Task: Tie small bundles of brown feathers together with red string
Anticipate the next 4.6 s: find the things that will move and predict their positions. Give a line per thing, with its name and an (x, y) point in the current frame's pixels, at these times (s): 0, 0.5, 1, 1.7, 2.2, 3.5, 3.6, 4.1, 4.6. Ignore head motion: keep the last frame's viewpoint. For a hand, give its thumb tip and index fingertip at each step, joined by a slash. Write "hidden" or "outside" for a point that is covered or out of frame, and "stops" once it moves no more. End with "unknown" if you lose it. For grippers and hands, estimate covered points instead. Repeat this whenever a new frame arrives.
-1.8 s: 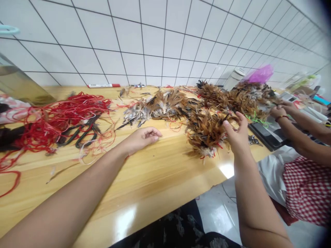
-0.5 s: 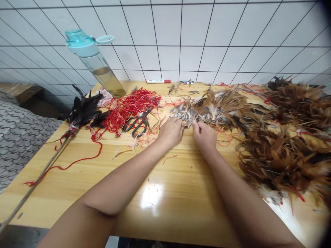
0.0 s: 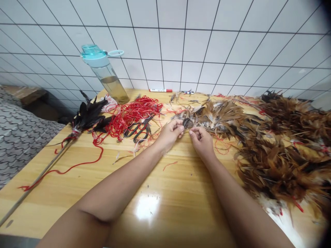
left hand: (186, 127)/(184, 126) (190, 131)/(183, 131) (167, 119)/(168, 119) (173, 125)/(172, 125) (175, 122)/(175, 125) (190, 132)/(186, 131) (190, 132)/(185, 131) (191, 132)/(183, 131) (183, 140)/(184, 141)
right hand: (191, 132)/(190, 132) (186, 134)/(185, 134) (192, 130)/(189, 133) (192, 130)/(190, 134) (192, 130)/(190, 134) (187, 134)/(186, 138) stops

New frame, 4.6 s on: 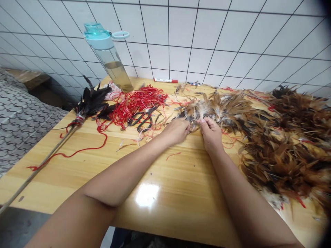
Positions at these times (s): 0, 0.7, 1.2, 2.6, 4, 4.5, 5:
small bunch of brown feathers: (193, 112) (194, 111) (201, 112) (195, 113) (195, 112) (201, 111) (196, 111)
left hand: (188, 132)/(189, 133) (194, 120)/(188, 120) (188, 118)/(186, 119) (190, 120)/(186, 121) (194, 121)/(191, 122) (187, 124)/(186, 124) (193, 120)/(190, 122)

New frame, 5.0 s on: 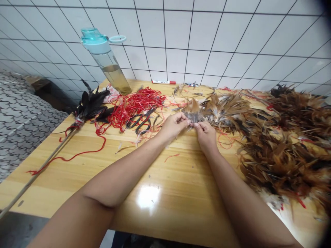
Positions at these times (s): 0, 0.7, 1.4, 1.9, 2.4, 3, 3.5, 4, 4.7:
left hand: (191, 121)/(187, 123) (194, 124)/(190, 126) (189, 122)/(188, 123) (177, 120)/(172, 124) (178, 123)/(178, 124) (189, 118)/(184, 116) (191, 119)/(187, 118) (171, 115)/(174, 113) (176, 113)/(170, 115)

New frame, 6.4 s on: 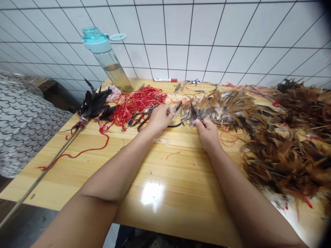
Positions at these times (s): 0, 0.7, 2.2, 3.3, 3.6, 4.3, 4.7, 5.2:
left hand: (174, 115)/(172, 116) (194, 121)/(186, 120) (180, 113)/(178, 111) (183, 116)/(182, 119) (193, 120)/(190, 121) (196, 123)/(191, 122) (197, 123)/(190, 125) (197, 122)/(189, 126)
right hand: (195, 120)/(194, 124) (192, 122)/(198, 131) (194, 120)/(194, 127) (199, 115)/(196, 123) unknown

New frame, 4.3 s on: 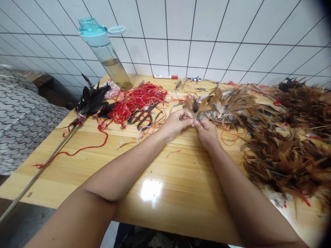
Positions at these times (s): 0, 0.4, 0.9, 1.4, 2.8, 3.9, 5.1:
left hand: (197, 122)/(192, 120) (199, 121)/(192, 123) (199, 121)/(191, 124) (196, 122)/(188, 124) (196, 121)/(189, 121) (185, 118)/(187, 120) (175, 110)/(176, 109)

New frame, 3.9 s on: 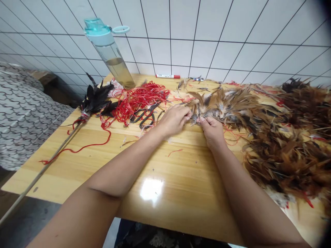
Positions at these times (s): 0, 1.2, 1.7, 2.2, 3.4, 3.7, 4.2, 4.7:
left hand: (187, 117)/(189, 120) (177, 109)/(178, 109) (186, 118)/(189, 119) (184, 113)/(182, 115) (177, 117)/(177, 117) (192, 111)/(189, 108) (203, 112)/(196, 115) (205, 112)/(198, 116)

